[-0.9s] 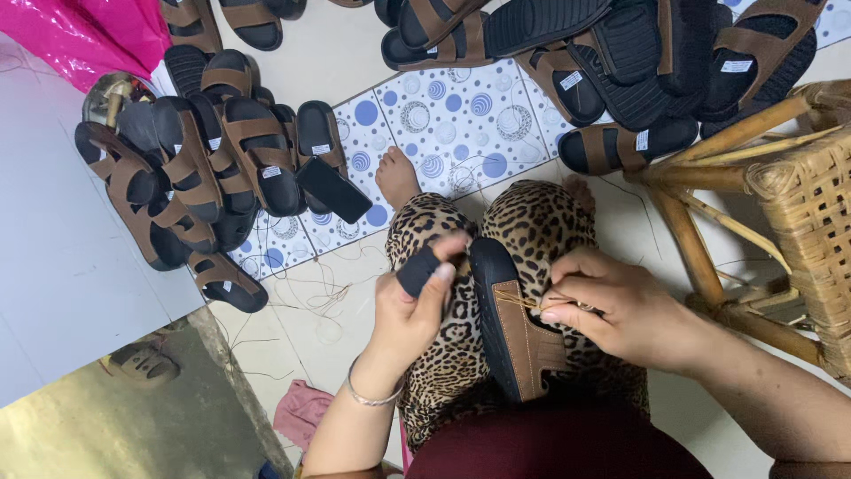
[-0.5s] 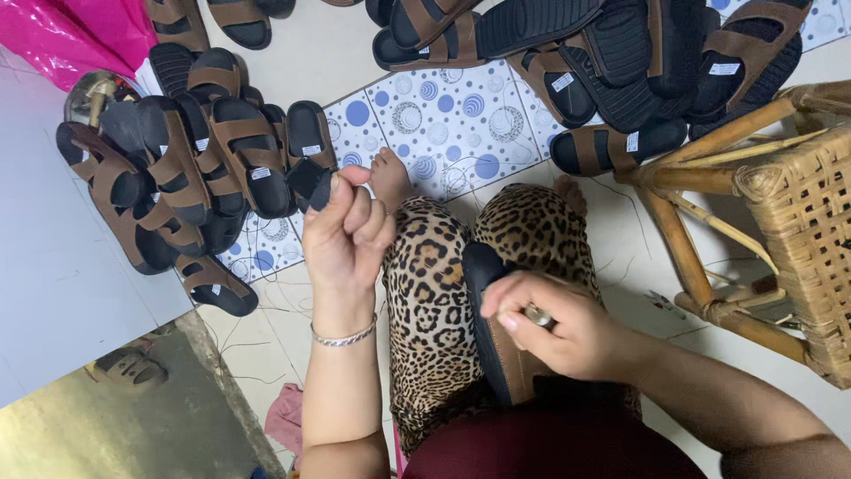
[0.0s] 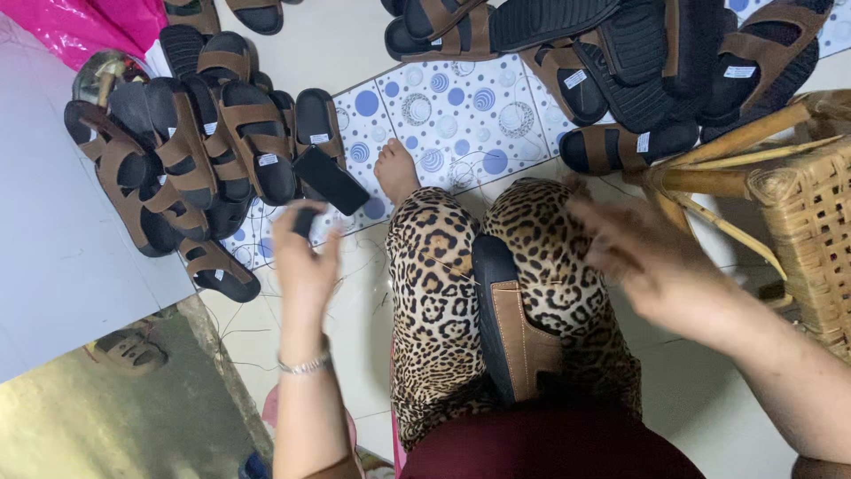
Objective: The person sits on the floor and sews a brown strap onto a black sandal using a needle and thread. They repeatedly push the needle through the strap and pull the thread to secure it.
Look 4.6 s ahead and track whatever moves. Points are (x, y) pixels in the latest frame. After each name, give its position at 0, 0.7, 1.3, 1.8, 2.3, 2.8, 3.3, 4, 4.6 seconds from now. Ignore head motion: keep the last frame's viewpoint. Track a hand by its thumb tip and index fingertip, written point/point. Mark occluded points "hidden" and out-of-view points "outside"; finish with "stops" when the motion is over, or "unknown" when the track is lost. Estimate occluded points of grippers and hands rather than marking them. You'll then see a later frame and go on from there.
sewing awl needle: (617, 254) (548, 273) (509, 279) (513, 282) (586, 273) (582, 267) (572, 274) (591, 302) hidden
brown sewing thread: hidden hidden (475, 288) (475, 287) (527, 288) (522, 283) (507, 286) (527, 297) (437, 243)
left hand: (344, 224)/(327, 215) (492, 316)/(479, 248) (486, 312)/(472, 276) (467, 295)/(465, 271) (430, 293)/(426, 271) (523, 319)/(519, 334) (459, 297)/(477, 305) (457, 277)/(479, 267) (362, 145)/(389, 140)
right hand: (594, 258)/(568, 211) (584, 292)/(514, 275) (514, 284)/(503, 255) (524, 290)/(504, 262) (565, 299)/(545, 276) (539, 276)/(538, 292) (528, 280)/(520, 283) (552, 302)/(544, 292) (521, 271)/(518, 289)

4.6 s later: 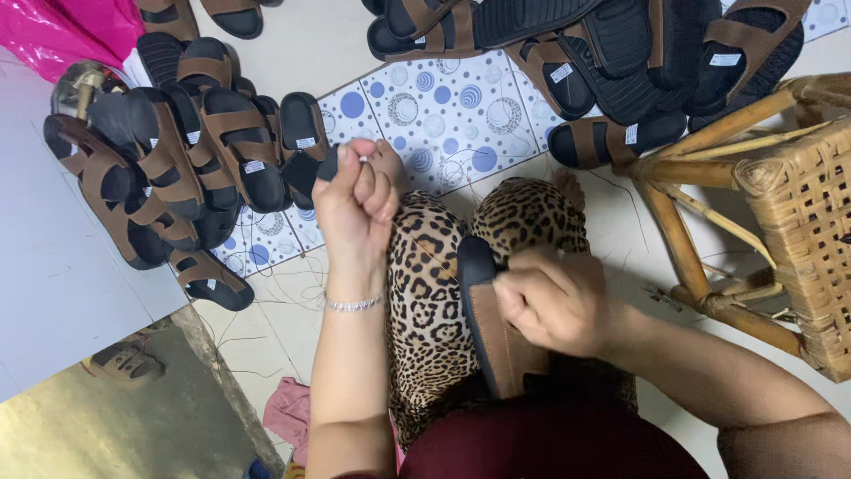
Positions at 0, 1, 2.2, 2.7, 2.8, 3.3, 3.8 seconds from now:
sewing awl needle: hidden (548, 284) (553, 283) (591, 275) (568, 290) (555, 303) (540, 318)
brown sewing thread: (425, 247) (465, 285) (471, 296) (451, 298) (498, 299) (492, 285) (471, 279)
left hand: (345, 151)/(372, 146) (482, 325)/(469, 249) (458, 311)/(460, 290) (421, 315)/(413, 298) (457, 320)/(456, 307) (457, 313)/(448, 313) (424, 207)/(427, 190)
right hand: (508, 275)/(506, 294) (570, 307)/(501, 285) (593, 290)/(536, 259) (545, 296)/(550, 298) (534, 308)/(533, 290) (528, 285)/(531, 286) (517, 299)/(516, 312)

